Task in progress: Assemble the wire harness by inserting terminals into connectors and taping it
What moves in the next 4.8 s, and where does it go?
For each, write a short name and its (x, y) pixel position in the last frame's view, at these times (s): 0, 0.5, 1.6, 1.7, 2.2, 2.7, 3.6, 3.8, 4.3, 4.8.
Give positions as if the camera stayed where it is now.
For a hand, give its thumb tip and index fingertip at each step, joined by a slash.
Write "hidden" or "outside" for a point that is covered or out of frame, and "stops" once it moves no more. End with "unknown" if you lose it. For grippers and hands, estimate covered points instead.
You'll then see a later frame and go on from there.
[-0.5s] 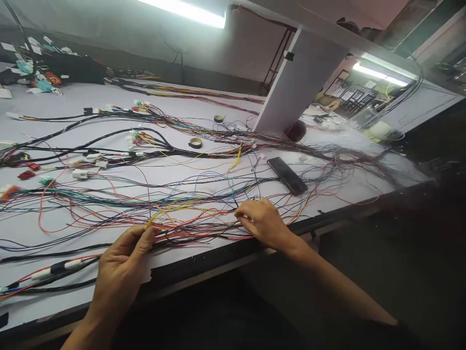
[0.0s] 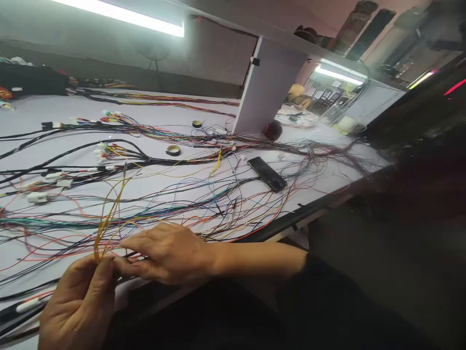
bunch of yellow wires: (106, 219) (104, 222) (15, 263) (6, 264) (10, 276) (50, 273) outside outside outside outside
right hand: (129, 274)/(122, 248) (159, 199)/(150, 202) (121, 98)/(105, 114) (128, 99)/(116, 115) (104, 239)/(128, 251) (153, 276)/(170, 276) outside outside/(8, 291) outside outside/(5, 305)

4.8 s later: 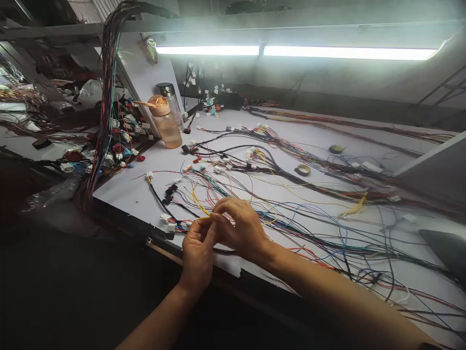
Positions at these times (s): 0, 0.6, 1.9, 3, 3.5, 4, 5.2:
bunch of yellow wires: (204, 209) (215, 201) (232, 227) (223, 229) (222, 230) (224, 231) (222, 214)
small black connector with thin dark wires: (172, 190) (172, 190) (173, 187) (203, 212) (206, 201) (209, 191) (194, 188)
left hand: (218, 224)/(214, 223) (233, 232)/(226, 221) (177, 192)/(178, 181) (203, 212)/(203, 201) unknown
right hand: (213, 215)/(215, 220) (219, 207)/(218, 214) (222, 199)/(222, 208) (218, 206)/(218, 213) (217, 206)/(217, 212) (218, 203)/(219, 209) (272, 176)/(275, 159)

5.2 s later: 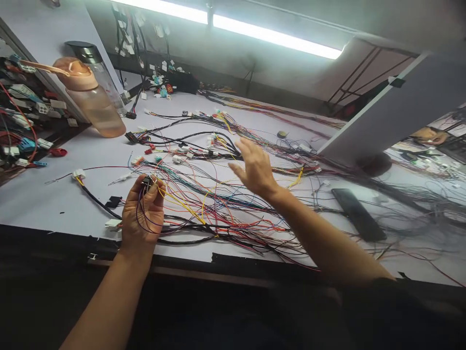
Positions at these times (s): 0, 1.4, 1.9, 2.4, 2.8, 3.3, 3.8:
bunch of yellow wires: (186, 207) (231, 192) (202, 186) (197, 196) stops
small black connector with thin dark wires: (146, 184) (177, 175) (184, 191) (182, 182) (165, 172) (168, 178) (171, 177)
left hand: (157, 187)/(143, 178) (188, 174)/(188, 170) (199, 191)/(203, 193) (189, 186)/(194, 179) (170, 177)/(174, 168) (181, 185)/(180, 177) (184, 184)/(182, 178)
right hand: (232, 162)/(234, 144) (228, 205)/(220, 210) (200, 199)/(205, 213) (199, 205)/(208, 218) (198, 206)/(210, 218) (199, 208)/(208, 218) (201, 206)/(205, 217)

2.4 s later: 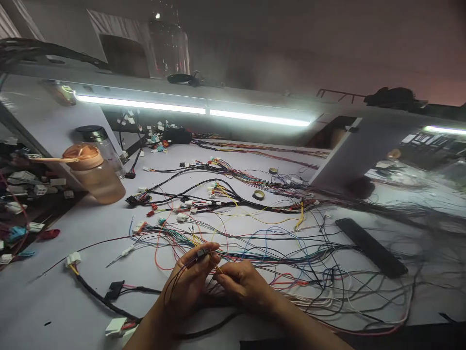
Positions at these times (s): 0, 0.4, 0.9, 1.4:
small black connector with thin dark wires: (199, 255) (181, 247) (181, 248) (184, 245)
left hand: (207, 260)/(210, 246) (188, 253)/(189, 239) (196, 254)/(193, 243) (199, 251)/(194, 242)

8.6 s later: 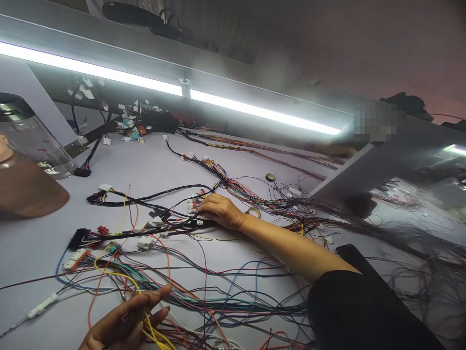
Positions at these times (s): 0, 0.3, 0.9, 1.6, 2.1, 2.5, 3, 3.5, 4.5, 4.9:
bunch of yellow wires: (156, 339) (155, 336) outside outside outside (174, 339) (175, 324) (172, 324) outside outside
small black connector with thin dark wires: (129, 311) (128, 306) (111, 325) (117, 324) (110, 334) (136, 327) (143, 314) (138, 319) (127, 333) (139, 310)
black-sleeved cable with wide multi-pin connector: (79, 238) (87, 230) (27, 327) (99, 169) (83, 189) stops
right hand: (199, 215)/(197, 214) (208, 213)/(204, 211) (209, 233)/(208, 229) (177, 164)/(182, 167) (167, 301)/(164, 280) (176, 339)/(173, 335) (182, 331)/(178, 323) (181, 330)/(175, 322) (156, 249)/(150, 245) (101, 213)/(106, 209)

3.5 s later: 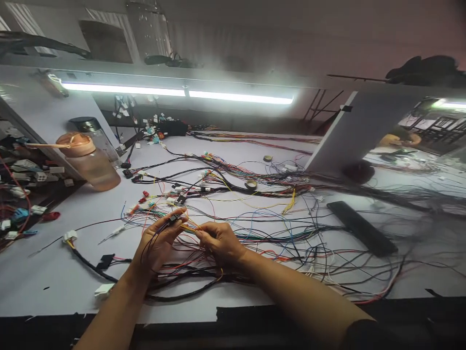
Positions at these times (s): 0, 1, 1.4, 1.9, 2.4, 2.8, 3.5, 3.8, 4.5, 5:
bunch of yellow wires: (191, 229) (197, 241) (194, 237) (195, 240) (190, 239) (192, 240) (196, 241) (197, 242) (193, 238) (194, 246)
small black connector with thin dark wires: (172, 220) (167, 224) (172, 220) (171, 221) (162, 220) (155, 222) (168, 221) (168, 222) (168, 223) (168, 227)
black-sleeved cable with blocky black connector: (137, 179) (137, 179) (139, 180) (142, 162) (280, 199) (225, 251) (205, 275) (205, 274) (211, 248) (211, 244)
left hand: (182, 223)/(181, 210) (178, 225)/(179, 213) (179, 222)/(182, 213) (179, 220)/(180, 212) (172, 223)/(170, 214) (166, 225)/(161, 212) (177, 226)/(174, 215) (178, 225)/(174, 215) (178, 227)/(176, 215) (180, 232)/(175, 220)
right hand: (197, 233)/(193, 235) (178, 191)/(175, 192) (143, 184)/(145, 183) (156, 168)/(158, 169) (267, 207)/(260, 202) (237, 239)/(231, 236) (224, 264)/(224, 257) (223, 263)/(225, 256) (229, 245)/(230, 242) (228, 243)/(230, 240)

